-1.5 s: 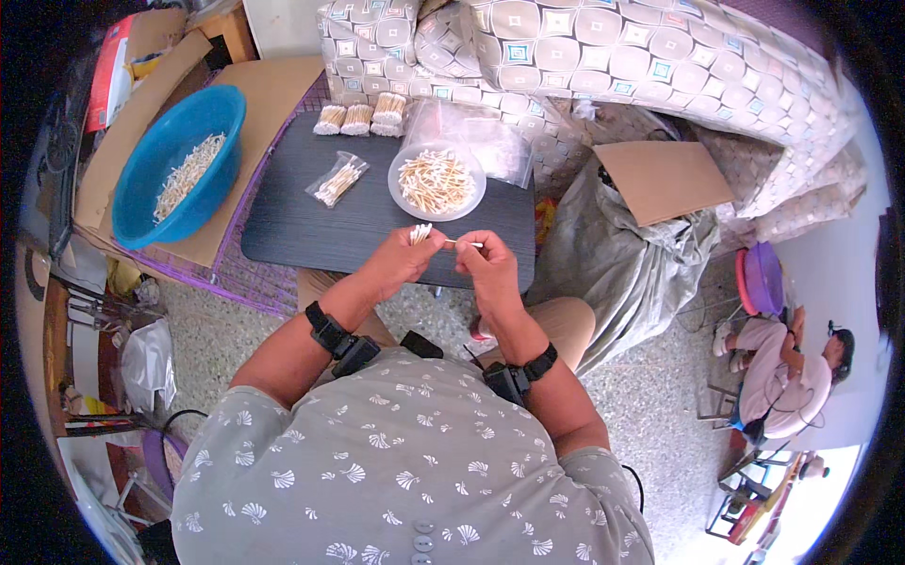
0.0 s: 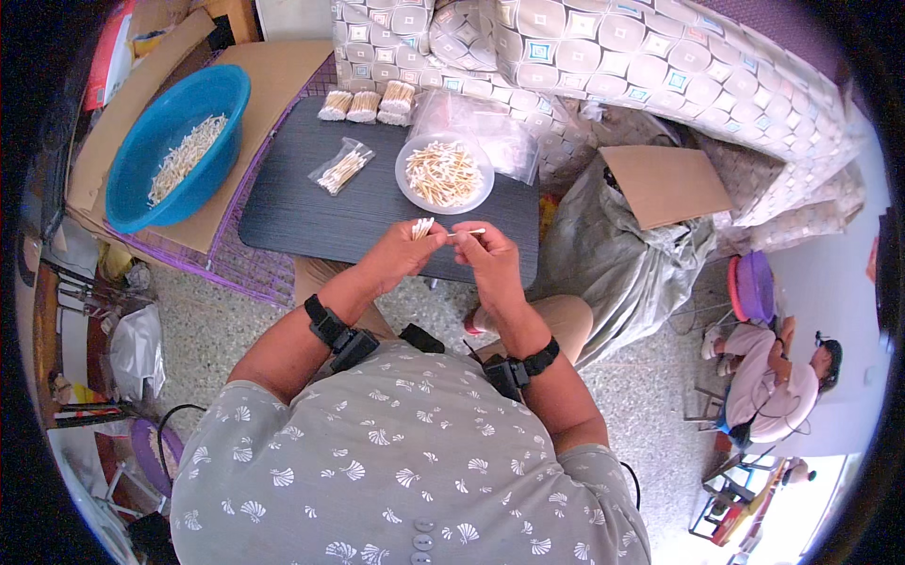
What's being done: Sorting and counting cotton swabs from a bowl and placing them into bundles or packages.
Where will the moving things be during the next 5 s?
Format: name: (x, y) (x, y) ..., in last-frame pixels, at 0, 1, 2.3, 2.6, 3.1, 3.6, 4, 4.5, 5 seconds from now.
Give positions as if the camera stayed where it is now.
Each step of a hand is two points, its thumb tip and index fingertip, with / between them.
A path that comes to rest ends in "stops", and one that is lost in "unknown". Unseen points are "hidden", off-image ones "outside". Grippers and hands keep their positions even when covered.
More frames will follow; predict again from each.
small bunch of cotton swabs: (421, 229) (417, 209) (374, 200) (380, 207) (379, 201) (406, 197) (406, 211) (400, 222) (430, 249)
single cotton swab: hidden hidden hidden (445, 150) (477, 160) (476, 207) (447, 223) (460, 237) (468, 239)
left hand: (446, 235)/(448, 244) (437, 212)/(448, 220) (384, 198)/(384, 202) (388, 206)/(387, 205) (388, 200)/(388, 198) (433, 199)/(446, 199) (440, 220)/(448, 216) (435, 230)/(442, 226) (459, 263)/(457, 265)
right hand: (460, 234)/(455, 231) (449, 243)/(442, 241) (462, 179)/(463, 165) (442, 156)/(442, 141) (475, 164)/(477, 158) (480, 212)/(478, 206) (454, 239)/(451, 236) (464, 241)/(464, 240) (464, 253)/(463, 254)

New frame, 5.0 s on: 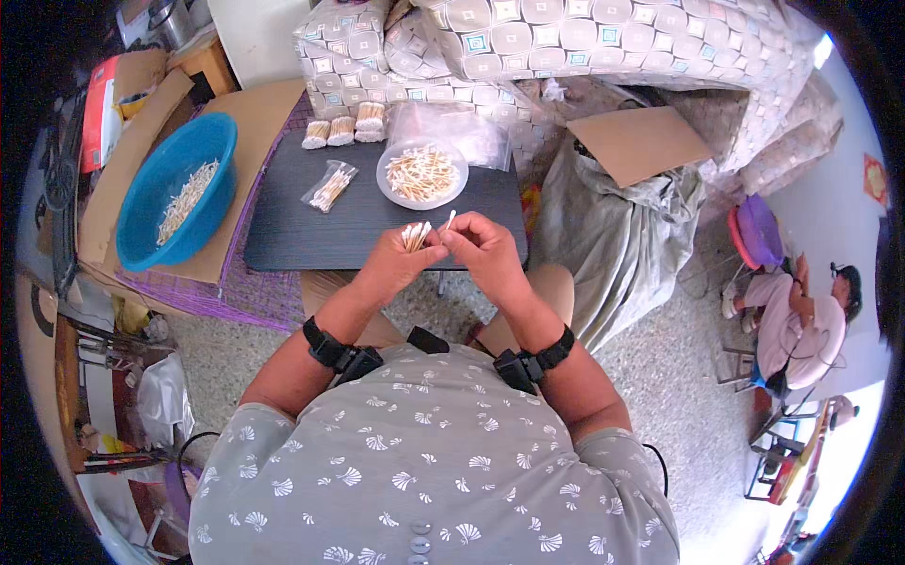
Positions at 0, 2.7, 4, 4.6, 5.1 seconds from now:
small bunch of cotton swabs: (414, 237) (366, 225) (377, 237) (373, 233) (394, 214)
left hand: (443, 245)/(443, 249) (380, 218)/(396, 230) (392, 235)/(401, 250) (388, 228)/(399, 242) (416, 218)/(422, 222)
right hand: (447, 236)/(446, 237) (765, 448)/(794, 476) (541, 406)/(538, 401) (534, 436)/(531, 432) (561, 389)/(555, 387)

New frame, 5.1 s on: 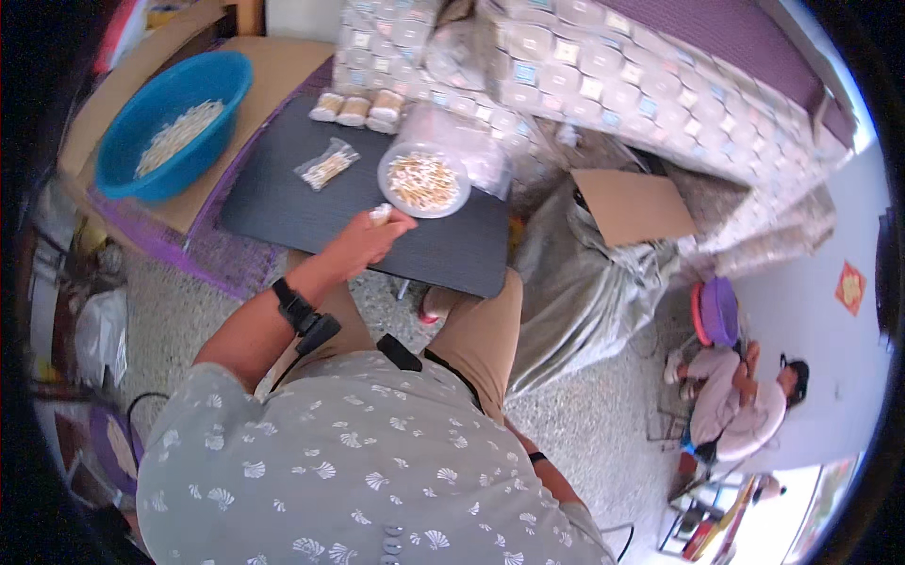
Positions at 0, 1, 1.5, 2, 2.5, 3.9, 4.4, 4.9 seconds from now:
small bunch of cotton swabs: (380, 215) (422, 234) (418, 243) (409, 247) (408, 251) (403, 252) (405, 251) (370, 200)
small clear bag of swabs: (327, 164) (327, 164) (327, 164) (327, 164) (327, 164) (332, 209) (332, 208) (339, 209)
left hand: (401, 224)/(406, 230) (446, 245)/(447, 236) (425, 268)/(426, 259) (406, 254)/(405, 267) (339, 192)/(339, 175) (333, 194)/(343, 190) (333, 200)/(333, 193) (333, 201)/(331, 197)
right hand: (499, 416)/(494, 413) (414, 267)/(424, 201) (420, 248)/(417, 233) (410, 247)/(407, 243) (426, 248)/(425, 245) (420, 251)/(418, 247) (421, 250)/(419, 247) (388, 201)/(387, 197)

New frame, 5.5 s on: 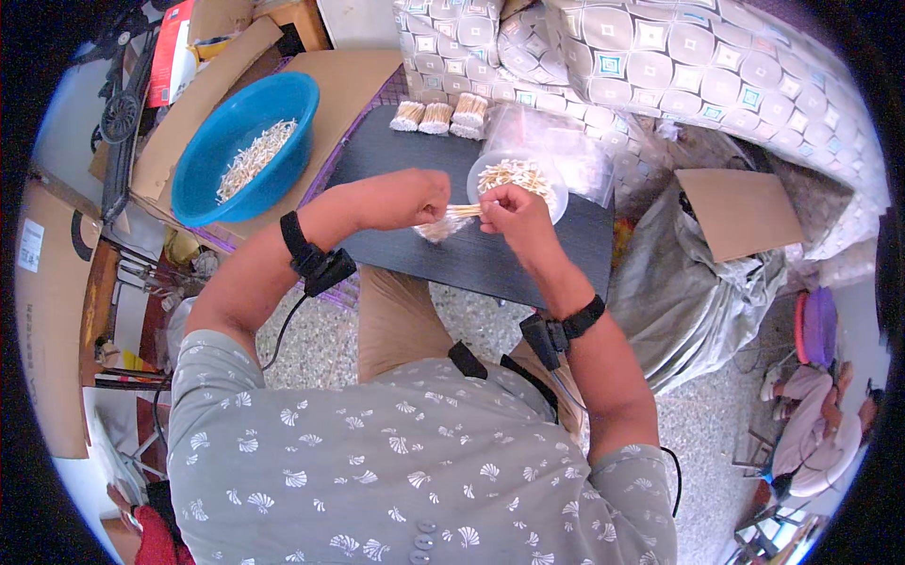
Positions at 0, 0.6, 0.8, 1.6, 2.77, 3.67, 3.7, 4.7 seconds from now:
small clear bag of swabs: (441, 226) (435, 243) (439, 240) (449, 234) (437, 233) (427, 188) (429, 188) (430, 180)
left hand: (433, 223)/(429, 217) (441, 232)/(438, 227) (441, 231)/(440, 226) (445, 230)/(448, 224) (429, 224)/(428, 216) (428, 164)/(428, 161) (429, 161)/(429, 157) (471, 211)/(467, 186)
right hand: (483, 207)/(482, 204) (490, 209)/(490, 207) (492, 204)/(493, 202) (472, 216)/(470, 209) (452, 225)/(448, 199) (560, 233)/(570, 207) (562, 233)/(573, 207) (560, 233)/(568, 215)

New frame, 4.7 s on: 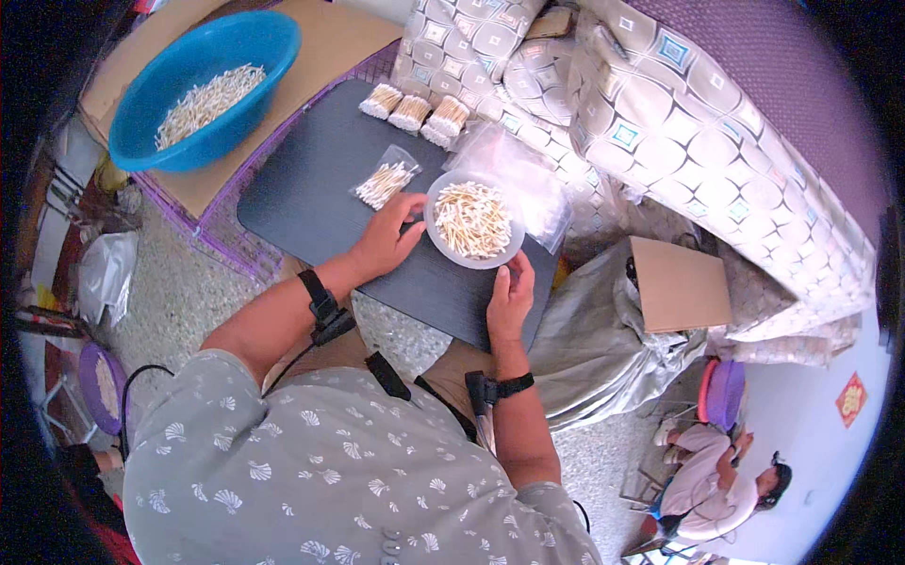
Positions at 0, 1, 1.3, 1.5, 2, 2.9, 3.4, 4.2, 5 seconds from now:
single cotton swab: hidden (496, 210) (513, 233) (492, 262) (455, 250) (439, 264) (435, 266) (455, 274) (437, 267)
left hand: (422, 227)/(425, 199) (421, 224)/(427, 198) (422, 221)/(427, 201) (416, 220)/(420, 212) (437, 250)/(444, 248) (431, 256)/(435, 256) (429, 262)/(435, 260) (441, 283)/(433, 278) (437, 257)/(442, 262)
right hand: (503, 270)/(515, 253) (490, 216)/(495, 206) (512, 240)/(516, 236) (501, 267)/(497, 263) (473, 266)/(471, 261) (441, 275)/(446, 272) (440, 278)/(444, 275) (451, 276)/(449, 275) (434, 282)/(436, 277)

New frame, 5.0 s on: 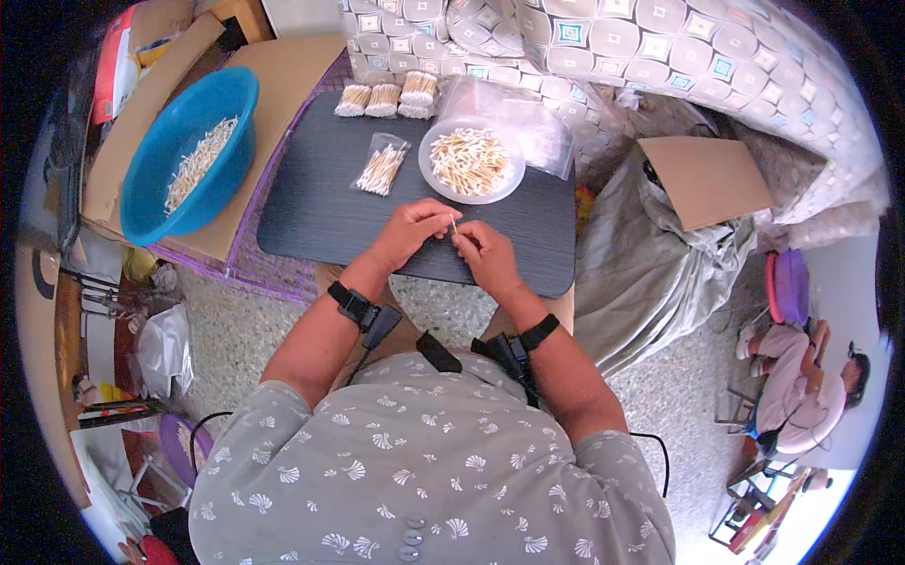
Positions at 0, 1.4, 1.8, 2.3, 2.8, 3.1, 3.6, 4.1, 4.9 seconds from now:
single cotton swab: (454, 226) (436, 212) stops
single cotton swab: hidden hidden hidden hidden (509, 173) (484, 205) (477, 196) (462, 222) (460, 221)
left hand: (448, 216)/(457, 219) (434, 201)/(439, 206) (442, 213)/(446, 208) (449, 217)/(452, 216) (451, 214)/(457, 210) (455, 215)/(460, 206) (455, 216)/(462, 206) (453, 217)/(459, 208) (450, 218)/(455, 215)
right hand: (456, 241)/(457, 237) (460, 239)/(464, 235) (478, 223)/(480, 221) (498, 172)/(500, 167) (514, 178)/(511, 170) (491, 214)/(487, 211) (476, 202)/(473, 189) (468, 229)/(465, 225) (465, 229)/(467, 225)

